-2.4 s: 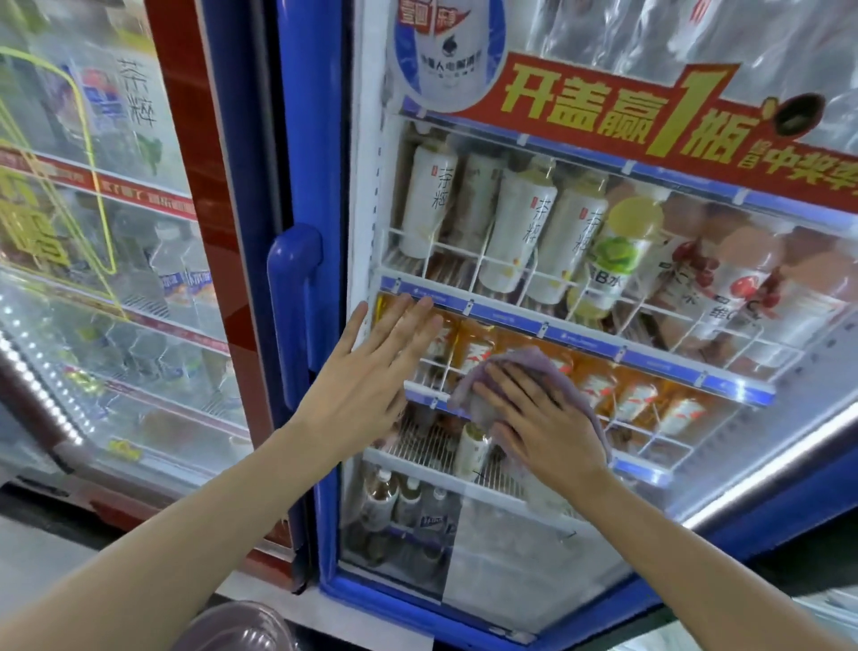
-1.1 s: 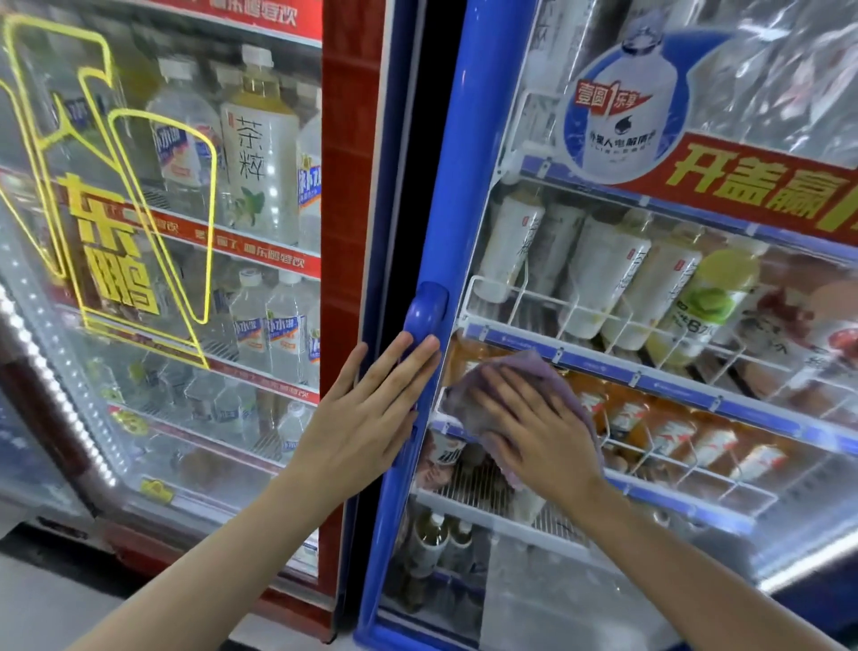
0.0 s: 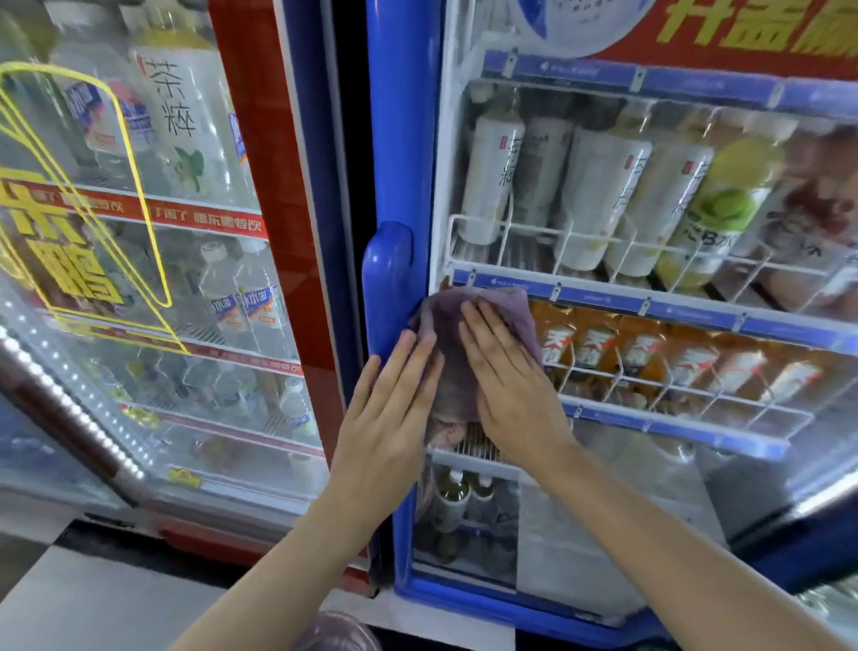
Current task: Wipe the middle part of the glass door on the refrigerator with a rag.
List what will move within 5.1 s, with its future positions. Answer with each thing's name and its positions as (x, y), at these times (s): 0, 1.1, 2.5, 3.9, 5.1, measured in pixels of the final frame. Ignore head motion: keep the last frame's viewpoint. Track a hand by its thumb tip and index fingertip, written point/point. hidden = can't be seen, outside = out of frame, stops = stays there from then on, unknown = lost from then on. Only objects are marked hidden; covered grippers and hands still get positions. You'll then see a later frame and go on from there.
purple cleaning rag: (475, 352) (486, 384) (628, 371) (760, 455) outside
left hand: (402, 394)/(425, 346) (517, 399)/(521, 350) (655, 392)/(682, 343) (769, 480)/(819, 447) outside
right hand: (481, 368)/(471, 314) (656, 447)/(649, 378) (778, 499)/(778, 432) outside outside

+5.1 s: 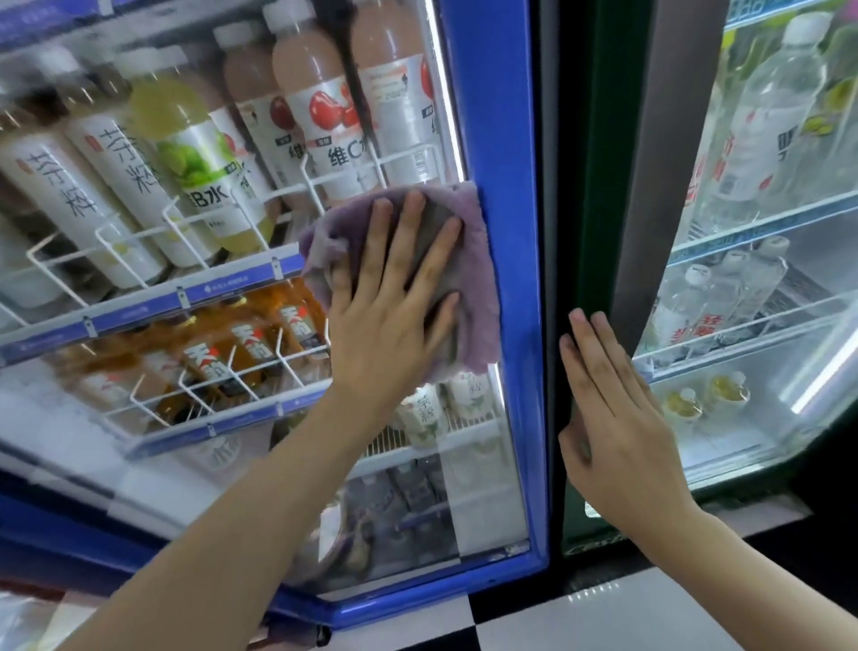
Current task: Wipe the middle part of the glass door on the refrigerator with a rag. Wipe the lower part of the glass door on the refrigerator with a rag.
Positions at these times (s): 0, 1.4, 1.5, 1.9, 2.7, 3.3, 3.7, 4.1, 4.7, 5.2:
purple cleaning rag: (402, 279) (451, 400) (452, 400) (443, 469) (402, 444) (345, 465) (320, 484) (271, 442) (251, 474) (270, 513)
left hand: (445, 284)/(429, 215) (365, 472)/(349, 439) (361, 485)/(344, 449) (341, 485)/(324, 440) (296, 508)/(276, 465) (235, 518)/(203, 482) (234, 519)/(203, 484) (178, 548)/(141, 515) (162, 554)/(128, 518) (141, 566)/(101, 544)
right hand: (585, 414)/(571, 335) (430, 391)/(441, 354) (425, 392)/(442, 356) (420, 457)/(419, 440) (375, 433)/(359, 405) (320, 457)/(280, 440) (298, 480)/(270, 459) (244, 445)/(205, 417) (223, 477)/(179, 456) (251, 516)/(210, 501)

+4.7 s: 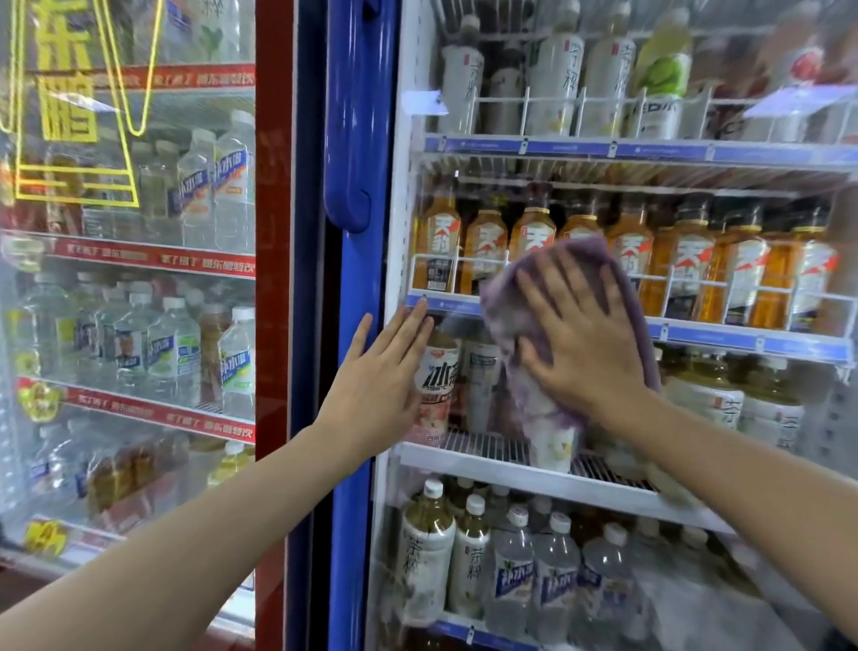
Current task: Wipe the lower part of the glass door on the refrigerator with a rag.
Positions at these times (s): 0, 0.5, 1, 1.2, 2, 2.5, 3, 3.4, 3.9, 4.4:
purple cleaning rag: (567, 332) (515, 425) (468, 385) (458, 413) (428, 349) (416, 382) (426, 382) (430, 427) (434, 470) (435, 455)
left hand: (416, 375)/(425, 310) (380, 381)/(400, 309) (354, 422)/(344, 312) (358, 424)/(345, 313) (357, 424)/(346, 313) (361, 399)/(383, 349) (453, 381)/(429, 318) (470, 425)/(460, 371) (470, 475)/(470, 421) (476, 462)/(474, 408)
right hand: (522, 331)/(531, 262) (475, 428)/(474, 364) (433, 385)/(431, 321) (431, 416)/(417, 356) (394, 340)/(410, 278) (428, 372)/(427, 320) (605, 443)/(589, 386) (637, 457)/(616, 394) (633, 458)/(615, 397) (632, 451)/(610, 394)

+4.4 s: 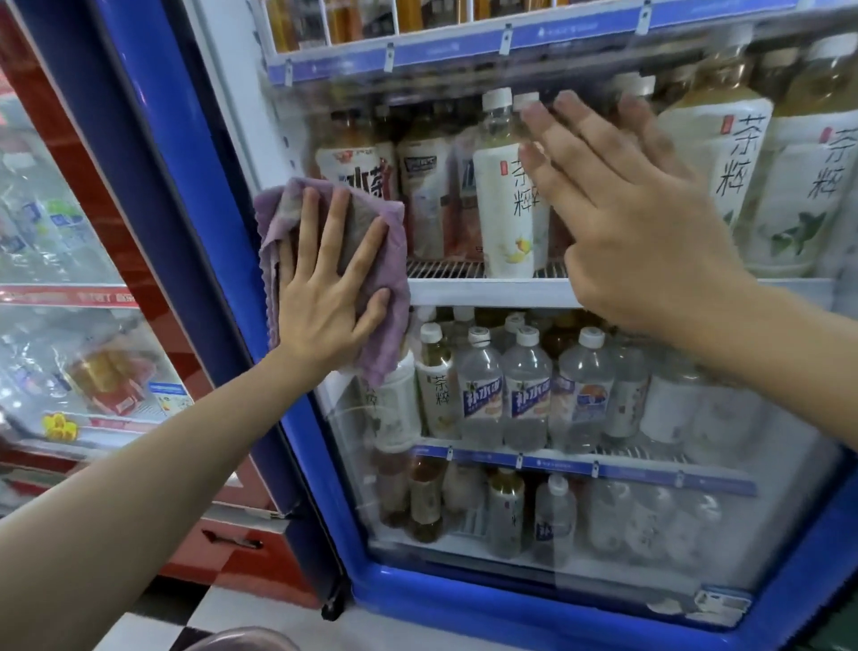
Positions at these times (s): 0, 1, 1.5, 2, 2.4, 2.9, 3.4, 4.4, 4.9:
purple cleaning rag: (332, 273) (431, 317) (437, 236) (481, 303) (514, 357) (603, 199) (656, 239) (771, 324) outside
left hand: (390, 274)/(375, 205) (490, 309)/(456, 247) (499, 224)/(466, 138) (534, 293)/(518, 213) (563, 362)/(572, 291) (679, 186)/(689, 75) (722, 234)/(763, 125) (834, 327)/outside outside
right hand: (578, 206)/(541, 124) (587, 216)/(539, 127) (696, 319)/(687, 214) (685, 306)/(684, 202) (745, 330)/(760, 229) (737, 364)/(762, 233) (816, 354)/(851, 244) outside outside

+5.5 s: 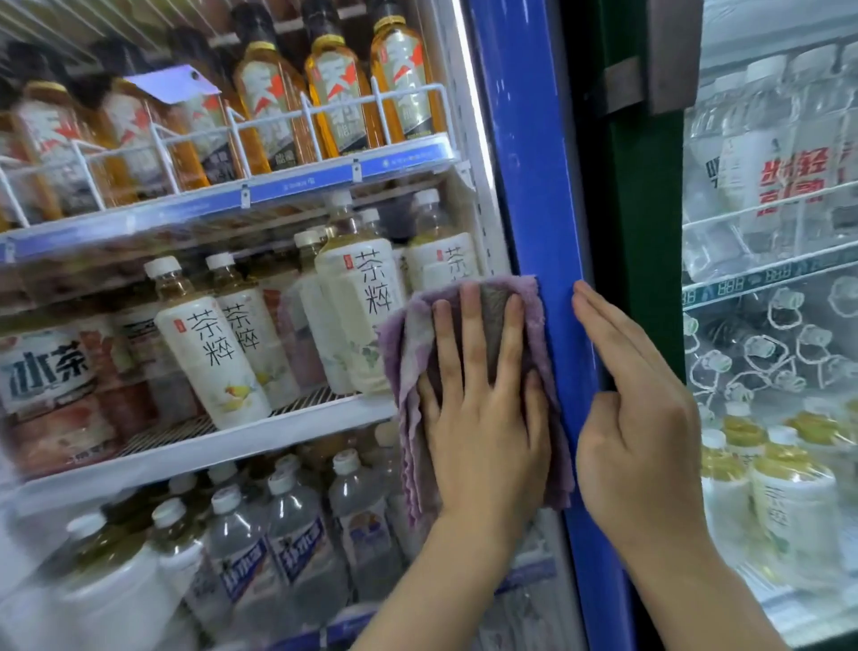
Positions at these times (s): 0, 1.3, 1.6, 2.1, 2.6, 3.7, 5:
purple cleaning rag: (475, 392) (380, 493) (372, 545) (316, 456) (261, 503) (104, 453) (104, 615)
left hand: (522, 367)/(500, 293) (249, 597)/(231, 502) (224, 612)/(206, 513) (172, 617)/(137, 522) (103, 629)/(71, 540) outside outside
right hand: (616, 392)/(588, 299) (341, 495)/(345, 428) (338, 565)/(313, 505) (277, 446)/(279, 374) (232, 517)/(199, 451) (68, 471)/(44, 389) (81, 639)/(16, 593)

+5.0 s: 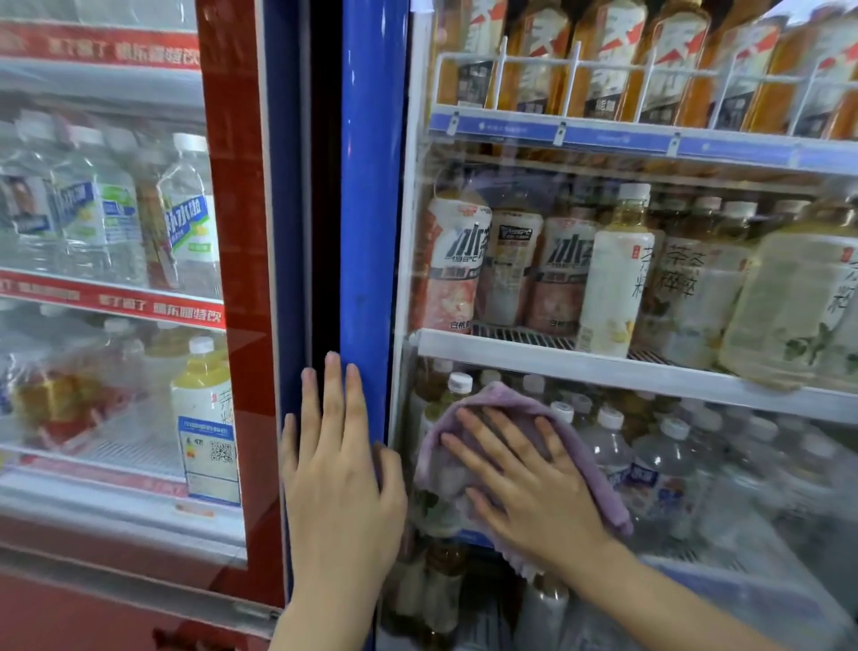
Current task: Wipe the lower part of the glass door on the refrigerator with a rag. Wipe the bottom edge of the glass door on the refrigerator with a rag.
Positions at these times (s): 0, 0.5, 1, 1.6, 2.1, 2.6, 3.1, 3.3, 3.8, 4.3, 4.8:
purple cleaning rag: (516, 467) (478, 285) (451, 416) (453, 419) (437, 537) (489, 524) (568, 435) (561, 497) (628, 424) (631, 540) (662, 561)
left hand: (376, 447)/(348, 372) (357, 447)/(345, 370) (369, 444)/(349, 374) (468, 429)/(438, 369) (454, 541)/(429, 482) (519, 529)/(499, 470) (600, 446)/(584, 381) (592, 513)/(579, 450) (653, 440)/(664, 376) (657, 551)/(665, 494) (696, 597)/(725, 535)
right hand: (474, 474)/(454, 418) (422, 289)/(439, 212) (398, 416)/(410, 355) (582, 513)/(571, 441) (607, 530)/(600, 453) (619, 538)/(601, 456) (705, 553)/(693, 468) (728, 564)/(715, 477) (721, 567)/(718, 476) (827, 598)/(807, 504) (835, 617)/(828, 518)

